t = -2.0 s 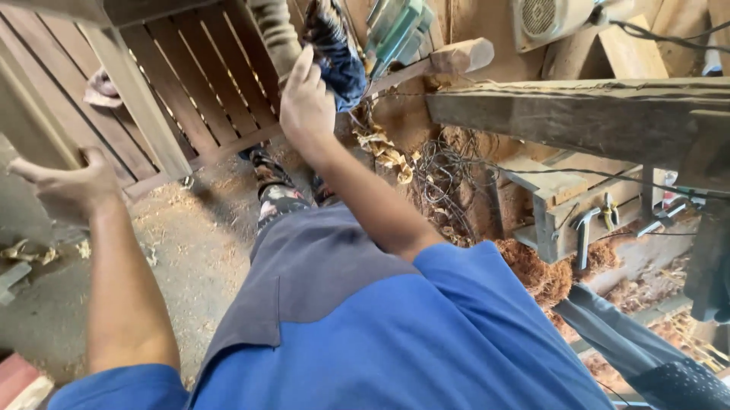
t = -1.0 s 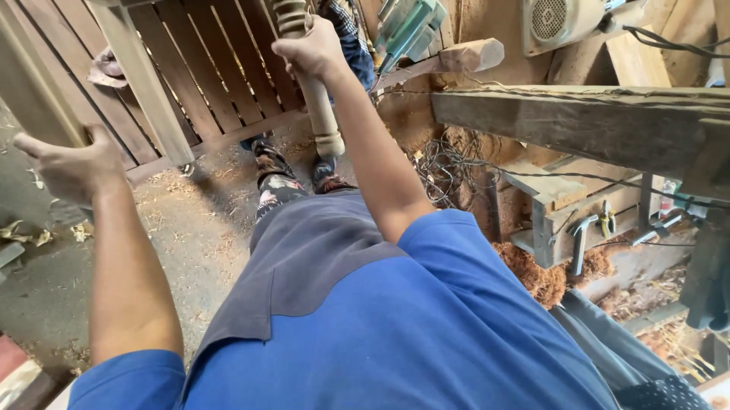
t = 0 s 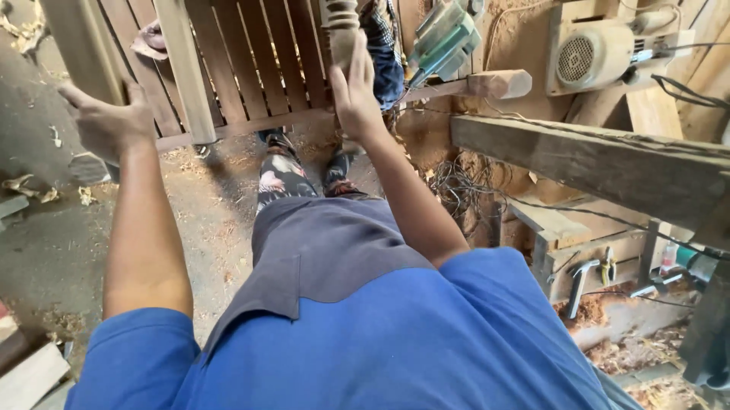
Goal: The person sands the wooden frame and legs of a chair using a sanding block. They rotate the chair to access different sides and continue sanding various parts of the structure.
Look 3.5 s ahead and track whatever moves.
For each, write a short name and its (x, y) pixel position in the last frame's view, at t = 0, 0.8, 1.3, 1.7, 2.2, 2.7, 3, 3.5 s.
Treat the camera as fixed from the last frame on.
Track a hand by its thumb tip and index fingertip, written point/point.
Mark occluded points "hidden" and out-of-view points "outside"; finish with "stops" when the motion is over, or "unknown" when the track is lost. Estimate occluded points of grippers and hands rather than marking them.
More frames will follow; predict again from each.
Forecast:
folded reddish-brown sandpaper: hidden hidden (362, 81) (363, 102) (369, 93) (356, 75) (355, 111) (349, 72)
left hand: (124, 79)/(63, 83) (125, 203)/(108, 196) (60, 64)/outside (76, 66)/(31, 60) (75, 67)/(28, 62) (88, 75)/(31, 82) (87, 69)/(23, 75) (85, 65)/(28, 67)
right hand: (335, 69)/(364, 35) (332, 70)/(345, 58) (331, 82)/(363, 57) (336, 108)/(350, 92) (353, 52)/(333, 72) (324, 77)/(345, 66) (328, 109)/(342, 96) (344, 94)/(344, 45)

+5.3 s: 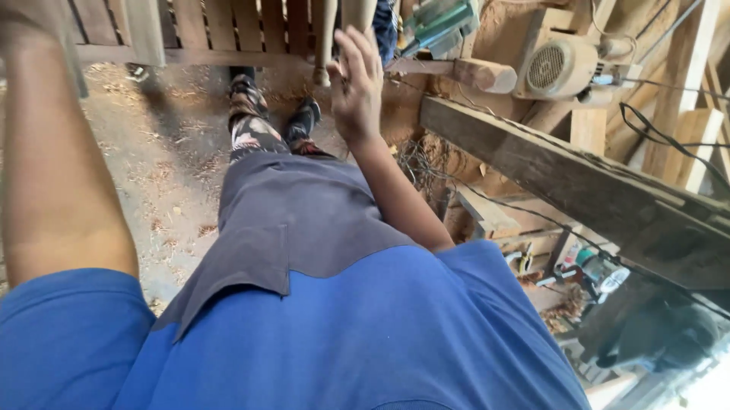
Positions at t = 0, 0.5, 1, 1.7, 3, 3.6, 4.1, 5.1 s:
folded reddish-brown sandpaper: (346, 63) (352, 115) (369, 87) (337, 127) (340, 117) (337, 124) (340, 119) (335, 123)
right hand: (331, 69)/(335, 42) (322, 114)/(371, 95) (383, 79)/(388, 77) (313, 131)/(356, 108) (322, 114)/(333, 101) (327, 120)/(319, 100) (334, 120)/(319, 100) (335, 115)/(322, 100)

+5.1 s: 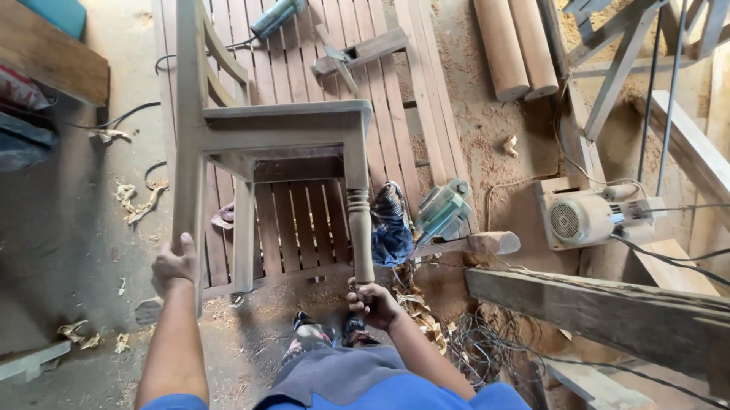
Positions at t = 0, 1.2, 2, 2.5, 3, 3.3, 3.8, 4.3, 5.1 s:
folded reddish-brown sandpaper: (363, 294) (357, 301) (353, 303) (368, 281) (402, 280) (395, 291) (357, 296) (379, 290) (390, 288)
left hand: (188, 233)/(184, 245) (179, 233)/(182, 252) (184, 235)/(182, 246) (312, 279)/(296, 262) (371, 287)/(352, 280) (385, 293)/(371, 283) (351, 296)/(344, 296) (379, 294)/(362, 292) (382, 294)/(395, 316)
right hand: (361, 288)/(351, 279) (359, 298)/(348, 286) (345, 311)/(359, 286) (364, 281)/(363, 273) (407, 278)/(406, 259) (403, 287)/(398, 275) (376, 290)/(363, 287) (384, 291)/(398, 280) (390, 275)/(397, 270)

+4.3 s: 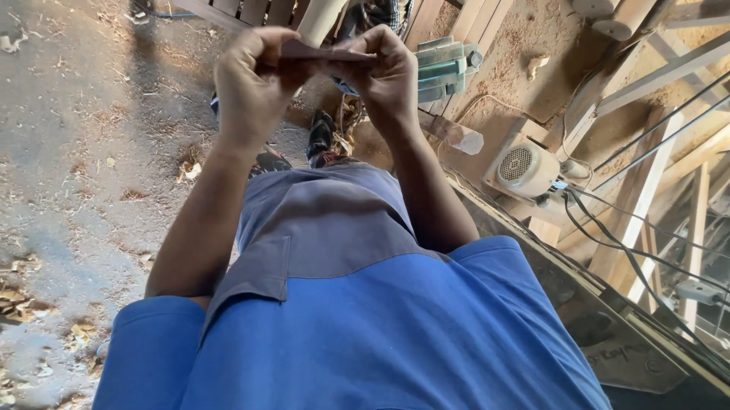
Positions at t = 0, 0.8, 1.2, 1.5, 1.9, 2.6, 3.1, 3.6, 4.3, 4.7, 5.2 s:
folded reddish-brown sandpaper: (323, 57) (337, 70) (342, 80) (338, 97) (333, 117) (335, 100) (395, 31) (270, 46) (281, 63) (304, 69) (281, 54)
left hand: (319, 63)/(298, 43) (323, 71)/(322, 112) (340, 85)/(312, 46) (338, 84)/(338, 66) (336, 97)/(339, 84) (319, 73)/(328, 80) (272, 60)/(262, 23) (303, 87)/(286, 68) (299, 85)/(292, 76) (308, 85)/(277, 82) (263, 39)/(290, 65)
right hand: (328, 64)/(355, 59) (348, 50)/(359, 53) (337, 68)/(352, 57) (347, 57)/(347, 74) (336, 85)/(342, 93) (351, 72)/(354, 55) (369, 33)/(368, 20) (261, 54)/(282, 56) (270, 58)/(279, 50) (306, 78)/(305, 65) (276, 56)/(276, 45)

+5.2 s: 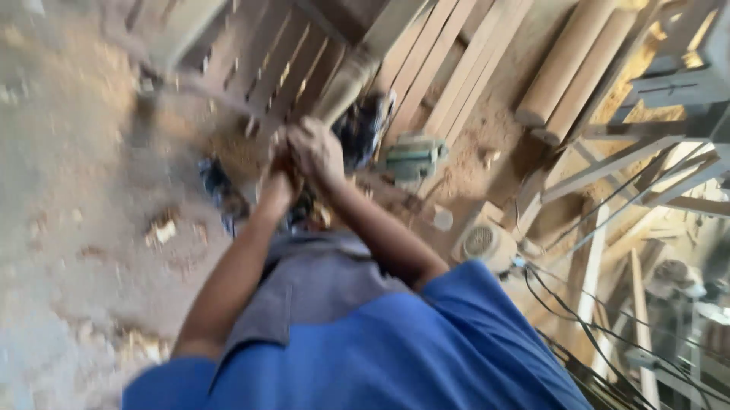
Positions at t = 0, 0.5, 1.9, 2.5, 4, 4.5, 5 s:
folded reddish-brown sandpaper: (292, 142) (289, 154) (291, 154) (303, 160) (301, 157) (305, 158) (307, 160)
left hand: (283, 131)/(298, 151) (298, 136)/(294, 143) (314, 163)/(286, 140) (311, 172)/(281, 139) (308, 166)/(278, 150) (298, 172)/(270, 159) (289, 172)/(273, 158)
right hand: (288, 143)/(289, 136) (290, 152)/(290, 146) (293, 154)/(296, 148) (293, 155)/(292, 141) (293, 157)/(296, 146) (305, 156)/(303, 148) (309, 162)/(304, 153)

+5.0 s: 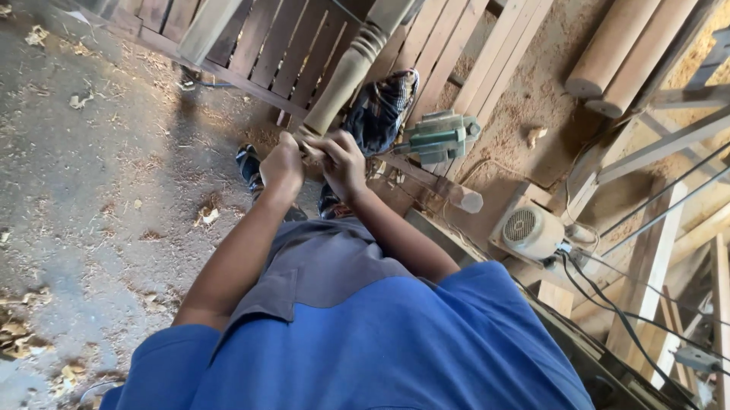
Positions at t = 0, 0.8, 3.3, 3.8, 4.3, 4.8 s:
folded reddish-brown sandpaper: (313, 146) (351, 164) (335, 144) (341, 144) (350, 140) (341, 134)
right hand: (314, 148)/(309, 139) (343, 157)/(347, 153) (326, 142)/(326, 146) (330, 139)/(330, 143) (338, 144)/(349, 142) (328, 135)/(331, 137)

